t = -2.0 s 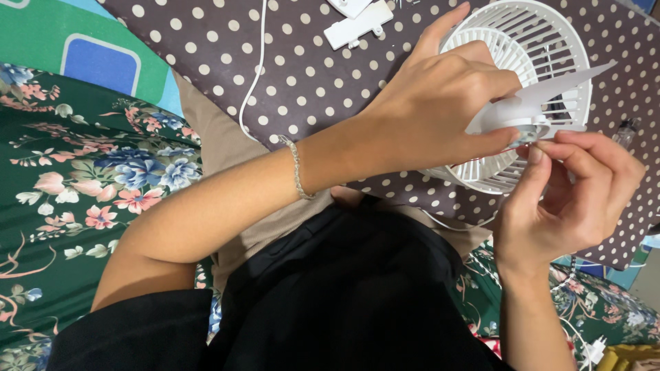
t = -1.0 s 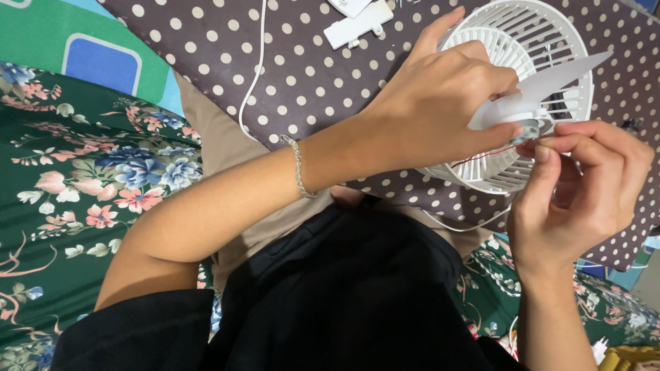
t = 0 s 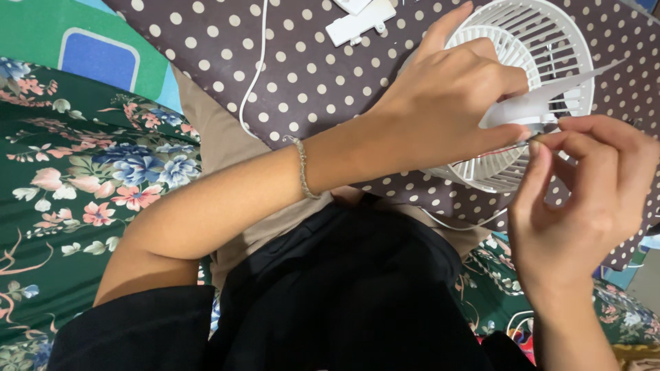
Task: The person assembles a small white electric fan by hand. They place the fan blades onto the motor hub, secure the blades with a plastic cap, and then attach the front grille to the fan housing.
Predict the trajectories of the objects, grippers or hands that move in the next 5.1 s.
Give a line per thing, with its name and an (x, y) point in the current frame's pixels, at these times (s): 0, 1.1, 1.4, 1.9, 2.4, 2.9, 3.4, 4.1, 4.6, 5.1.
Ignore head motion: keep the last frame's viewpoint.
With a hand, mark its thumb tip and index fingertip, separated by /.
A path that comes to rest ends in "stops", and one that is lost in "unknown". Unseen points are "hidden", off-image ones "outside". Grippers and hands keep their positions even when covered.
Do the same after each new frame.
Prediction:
right hand: (547, 144)/(552, 144) (538, 155)/(545, 154) (538, 153)/(548, 153) (538, 149)/(549, 152) (541, 154)/(546, 152) (541, 144)/(556, 143) (546, 152)/(551, 145) (549, 152)/(572, 141) (529, 150)/(550, 147) (529, 149)/(547, 145)

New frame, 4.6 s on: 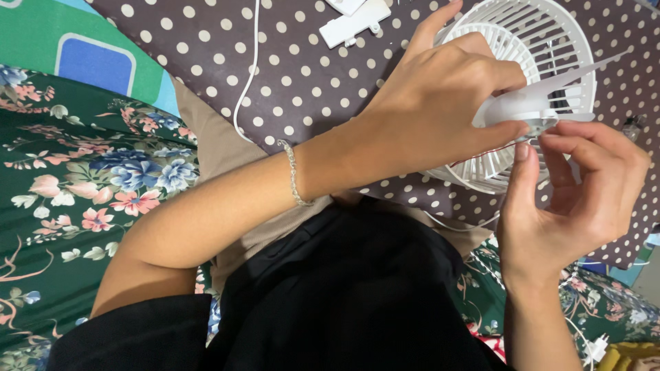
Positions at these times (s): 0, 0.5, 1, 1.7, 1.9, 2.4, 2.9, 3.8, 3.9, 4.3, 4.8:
white fan blade with motor: (522, 105) (520, 104) (527, 113) (542, 132) (538, 137) (542, 157) (548, 149) (541, 148) (540, 149) (528, 131) (524, 129)
left hand: (520, 131)/(517, 90) (517, 131)/(516, 90) (514, 142)/(523, 98) (512, 157)/(564, 118) (508, 162)/(578, 126) (501, 164)/(583, 146) (514, 161)/(597, 134) (490, 138)/(492, 83) (497, 144)/(521, 87) (485, 139)/(553, 65) (477, 150)/(553, 72)
right hand: (524, 149)/(545, 146) (525, 148)/(542, 144) (559, 165)/(581, 146) (570, 154)/(580, 96) (555, 167)/(554, 89) (545, 182)/(562, 51) (545, 175)/(576, 59) (546, 175)/(564, 64) (545, 173)/(556, 65) (546, 163)/(535, 74) (529, 167)/(546, 101)

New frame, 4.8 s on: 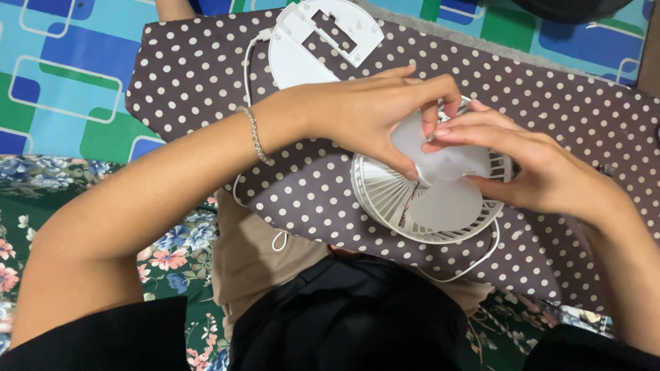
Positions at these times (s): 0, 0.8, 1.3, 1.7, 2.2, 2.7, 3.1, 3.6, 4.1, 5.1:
white fan blade with motor: (441, 163) (449, 158) (447, 158) (440, 170) (438, 165) (435, 161) (435, 163) (440, 169) (438, 183) (430, 178)
left hand: (407, 182)/(445, 119) (412, 140)/(419, 138) (394, 151)/(419, 145) (405, 192)/(446, 144) (392, 176)/(446, 146) (399, 194)/(445, 149) (408, 187)/(438, 153) (405, 141)/(408, 142) (398, 153)/(398, 154) (426, 168)/(435, 141)
right hand: (468, 195)/(443, 139) (457, 218)/(470, 137) (449, 209)/(459, 140) (458, 184)/(455, 140) (464, 178)/(456, 140) (461, 177)/(450, 143) (462, 174)/(452, 145) (467, 181)/(454, 152) (462, 190)/(452, 158) (457, 209)/(444, 169)

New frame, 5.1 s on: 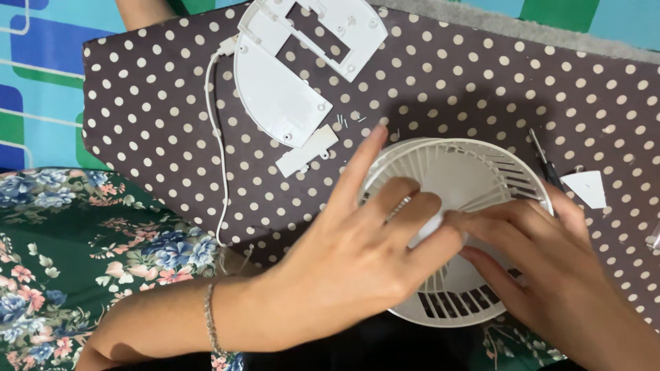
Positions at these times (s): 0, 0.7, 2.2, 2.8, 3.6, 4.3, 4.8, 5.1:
white fan blade with motor: (445, 214) (454, 235) (451, 238) (437, 235) (437, 235) (437, 235) (454, 229) (437, 232)
left hand: (426, 256)/(440, 225) (410, 239)/(464, 200) (407, 233)/(461, 212) (366, 248)/(400, 204) (375, 192)/(383, 175) (407, 210)/(423, 195) (455, 258)/(492, 238) (406, 261)/(458, 231)
right hand: (475, 265)/(461, 220) (482, 281)/(494, 245) (482, 268)/(485, 240) (499, 279)/(515, 238) (622, 211)/(631, 198) (504, 215)/(509, 207) (505, 275)/(516, 265) (483, 276)/(487, 250)

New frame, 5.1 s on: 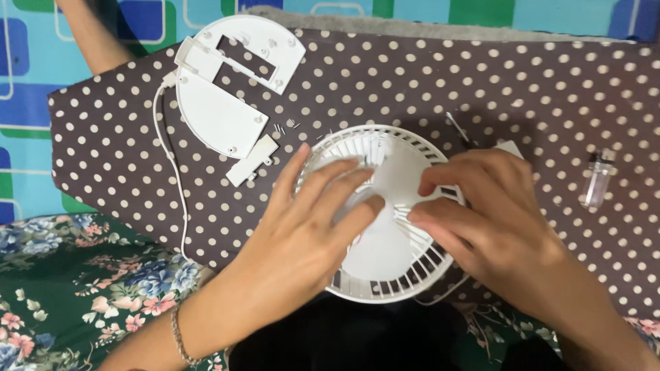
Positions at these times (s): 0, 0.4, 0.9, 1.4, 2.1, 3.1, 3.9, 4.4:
small black-handled screwdriver: (461, 134) (461, 134) (461, 134) (461, 134) (461, 134) (461, 134) (600, 182) (450, 225)
left hand: (343, 238)/(377, 202) (351, 243)/(374, 220) (349, 241)/(370, 223) (349, 241)/(370, 224) (349, 243)/(373, 223) (357, 250)/(373, 222) (387, 243)/(397, 193) (374, 241)/(397, 201)
right hand: (418, 241)/(415, 216) (424, 242)/(407, 222) (409, 233)/(412, 221) (412, 235)/(410, 220) (407, 234)/(412, 221) (565, 165)/(580, 144) (585, 202)/(601, 182) (462, 253)/(453, 217)

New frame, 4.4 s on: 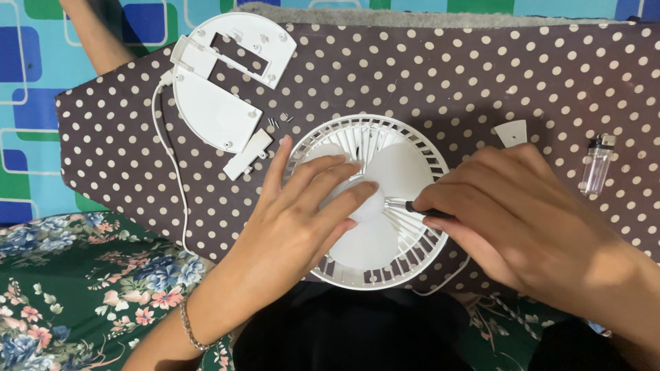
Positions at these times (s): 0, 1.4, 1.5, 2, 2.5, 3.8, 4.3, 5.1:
white fan blade with motor: (366, 202) (366, 201) (367, 202) (363, 203) (364, 207) (364, 209) (361, 228) (357, 214)
small black-handled screwdriver: (421, 208) (392, 202) hidden hidden hidden hidden hidden hidden
left hand: (352, 225)/(373, 186) (351, 226)/(369, 190) (351, 225)/(369, 189) (351, 224)/(367, 187) (354, 227)/(369, 194) (368, 224)/(363, 199) (361, 222)/(363, 195) (366, 224)/(364, 196)
right hand: (435, 237)/(425, 201) (400, 239)/(413, 217) (392, 236)/(416, 221) (432, 230)/(389, 184) (435, 232)/(407, 207) (405, 212)/(414, 202) (417, 229)/(401, 219) (423, 217)/(412, 212)

